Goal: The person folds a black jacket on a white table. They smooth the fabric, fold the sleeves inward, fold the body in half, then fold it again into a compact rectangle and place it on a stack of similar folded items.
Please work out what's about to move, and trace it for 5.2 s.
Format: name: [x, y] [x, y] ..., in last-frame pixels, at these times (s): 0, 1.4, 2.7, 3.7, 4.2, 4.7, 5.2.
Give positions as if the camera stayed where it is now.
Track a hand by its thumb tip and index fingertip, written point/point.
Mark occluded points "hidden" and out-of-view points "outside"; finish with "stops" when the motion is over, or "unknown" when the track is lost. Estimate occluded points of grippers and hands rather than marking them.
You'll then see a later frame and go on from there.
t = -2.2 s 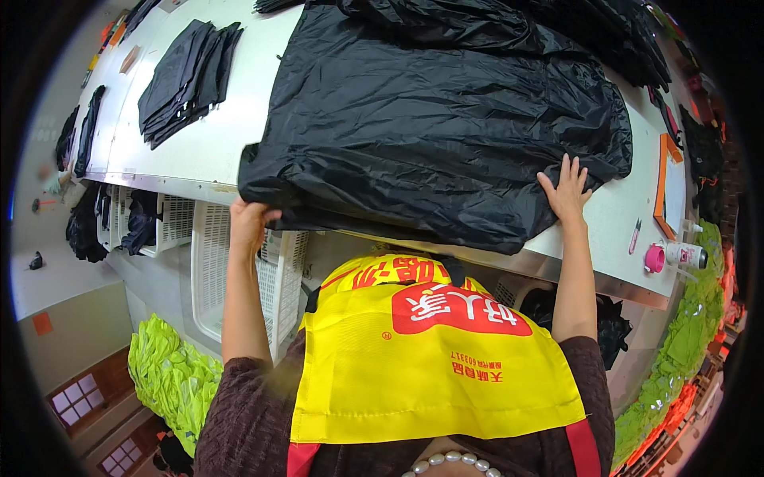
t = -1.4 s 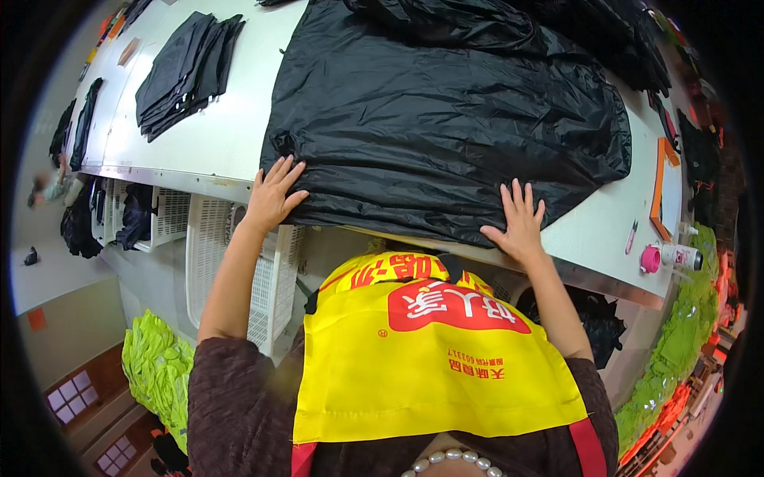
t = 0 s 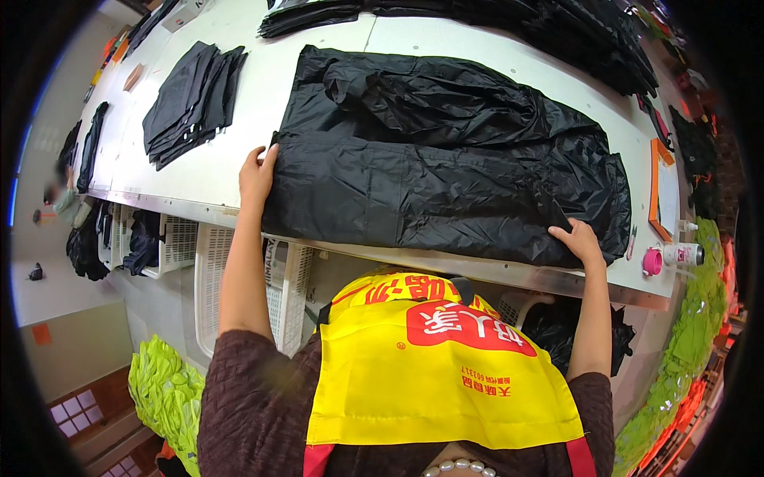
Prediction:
black jacket: [448, 155] [454, 152] [462, 134] [488, 129] [474, 126] [458, 123] [458, 129]
left hand: [278, 150]/[266, 151] [303, 106]/[293, 99] [348, 73]/[337, 52] [382, 51]/[388, 42] [351, 80]/[351, 90] [344, 49]/[354, 58] [325, 65]/[361, 90]
right hand: [556, 224]/[565, 229] [556, 183]/[561, 162] [579, 102]/[588, 109] [595, 114]/[595, 108] [572, 105]/[565, 86] [569, 115]/[561, 104] [524, 52]/[502, 33]

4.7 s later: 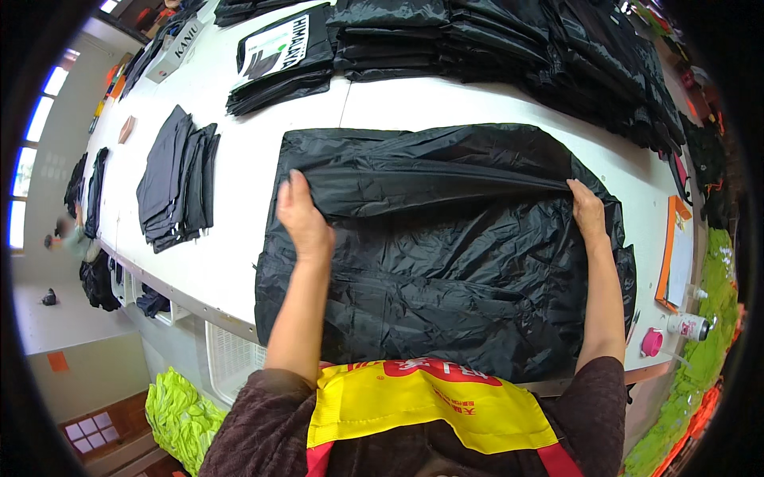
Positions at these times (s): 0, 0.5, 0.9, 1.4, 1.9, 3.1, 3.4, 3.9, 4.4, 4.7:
black jacket: [442, 244] [444, 244] [448, 246] [429, 271] [444, 248] [432, 239] [426, 243] [421, 245] [387, 305] [406, 312]
left hand: [299, 172]/[313, 182] [285, 187]/[335, 196] [306, 166]/[329, 165] [219, 110]/[222, 62] [283, 221]/[307, 236] [307, 173]/[301, 178] [299, 174]/[292, 171] [307, 147]/[287, 141] [253, 261]/[247, 248] [270, 297]/[267, 290]
right hand: [579, 194]/[571, 180] [494, 323]/[464, 304] [498, 245]/[492, 233] [480, 159]/[494, 138] [574, 240]/[585, 239] [561, 212]/[586, 193] [549, 214]/[569, 189] [556, 187]/[560, 167] [577, 327]/[579, 313] [534, 365]/[525, 336]

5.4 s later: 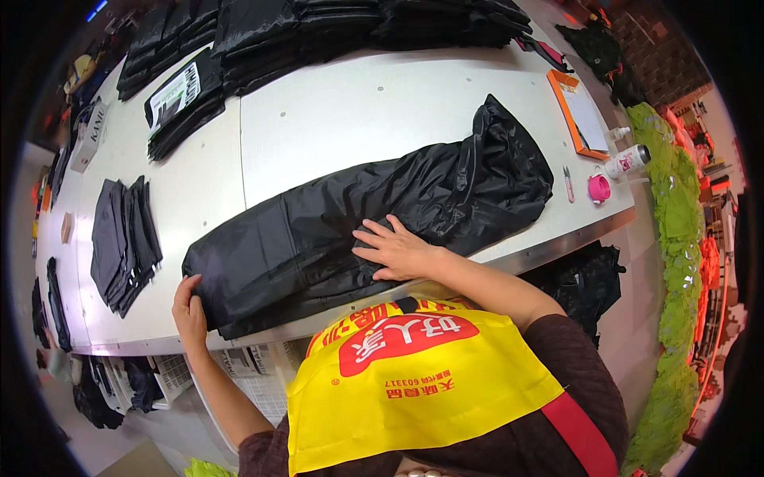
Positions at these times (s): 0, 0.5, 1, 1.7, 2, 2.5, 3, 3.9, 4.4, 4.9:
black jacket: [382, 221] [386, 222] [405, 211] [384, 200] [344, 216] [330, 220] [391, 191] [392, 192] [402, 198] [401, 195]
folded black pants: hidden hidden hidden hidden hidden hidden outside outside [355, 48] [391, 91]
left hand: [192, 297]/[197, 279] [247, 270]/[222, 246] [243, 271]/[219, 250] [230, 257]/[213, 249] [223, 278]/[209, 288] [224, 287]/[229, 284] [348, 207]/[344, 203] [359, 213]/[348, 216] [357, 213]/[346, 217] [372, 222]/[351, 215]
right hand: [376, 277]/[357, 251] [504, 136]/[495, 119] [524, 127]/[531, 112] [525, 124]/[533, 118] [355, 241]/[346, 211] [296, 281]/[279, 264] [318, 305]/[308, 296] outside [424, 74]/[428, 41] [454, 85]/[449, 97]

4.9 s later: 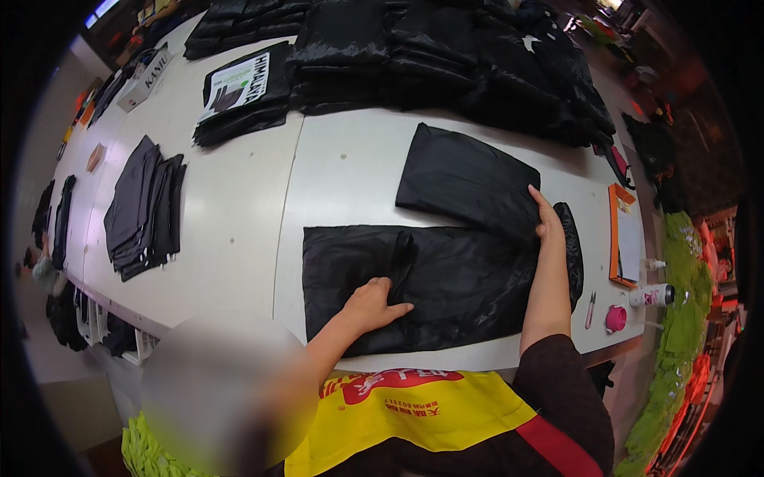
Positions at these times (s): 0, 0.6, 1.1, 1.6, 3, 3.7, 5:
black jacket: [442, 286] [427, 282] [549, 268] [514, 281] [374, 280] [369, 317] [358, 306]
folded black pants: [472, 181] [415, 176] [389, 294] [393, 287] hidden hidden hidden
left hand: [406, 306]/[387, 288] [398, 345]/[414, 304] [412, 325]/[416, 302] [431, 350]/[420, 334] [415, 334]/[417, 313] [402, 326]/[399, 280] [328, 331]/[336, 325]
right hand: [529, 185]/[519, 192] [476, 179]/[468, 177] [489, 255]/[476, 252] [455, 262]/[452, 250] [319, 312]/[318, 306] [442, 368]/[439, 364] [391, 282]/[402, 268]

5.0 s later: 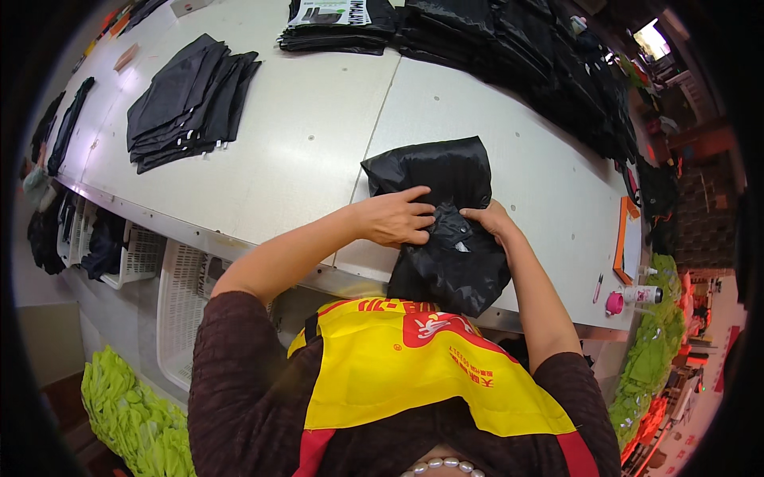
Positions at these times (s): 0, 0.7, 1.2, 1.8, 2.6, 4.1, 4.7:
black jacket: [444, 221] [461, 224] [499, 231] [523, 243] [528, 241] [495, 275] [500, 283]
black fabric pouch: [174, 89] [174, 89] [174, 92] [310, 150] [422, 199] [426, 171] [458, 169]
left hand: [403, 244]/[420, 234] [458, 260]/[459, 249] [209, 92]/[207, 94] [370, 207]/[370, 202] [407, 244]/[407, 236] [408, 248]/[410, 235] [461, 254]/[475, 241]
right hand: [462, 212]/[466, 205] [463, 274]/[475, 212] [503, 252]/[514, 215] [525, 242]/[527, 232] [531, 246]/[527, 232] [486, 276]/[496, 232] [493, 264]/[491, 250]

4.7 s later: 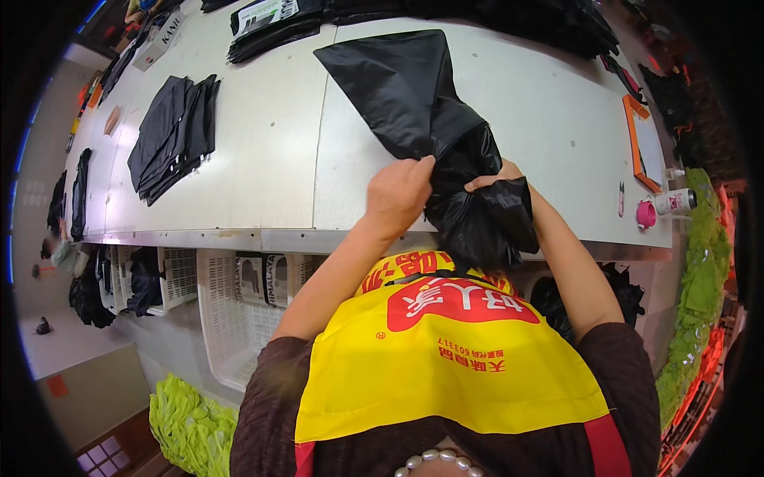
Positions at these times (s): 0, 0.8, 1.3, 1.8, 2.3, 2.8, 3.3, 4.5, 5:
black jacket: [480, 203] [495, 211] [489, 218] [446, 139] [446, 138] [435, 127] [413, 145] [430, 143] [439, 140]
black fabric pouch: [406, 101] [459, 99] [459, 136] [468, 88] [471, 96] [465, 88] [419, 95] [420, 77] [419, 74]
left hand: [419, 179]/[423, 160] [413, 201]/[405, 197] [413, 251]/[408, 247] [436, 165]/[442, 176] [441, 170]/[435, 180] [449, 167]/[449, 156] [436, 192]/[433, 199] [414, 102]/[408, 104] [429, 104]/[435, 91]
right hand: [469, 185]/[469, 172] [494, 186]/[484, 169] [490, 171]/[471, 158] [464, 96]/[471, 107] [454, 174]/[456, 118] [449, 157]/[439, 108] [419, 156]/[401, 141] [435, 151]/[416, 141] [441, 131]/[432, 120]

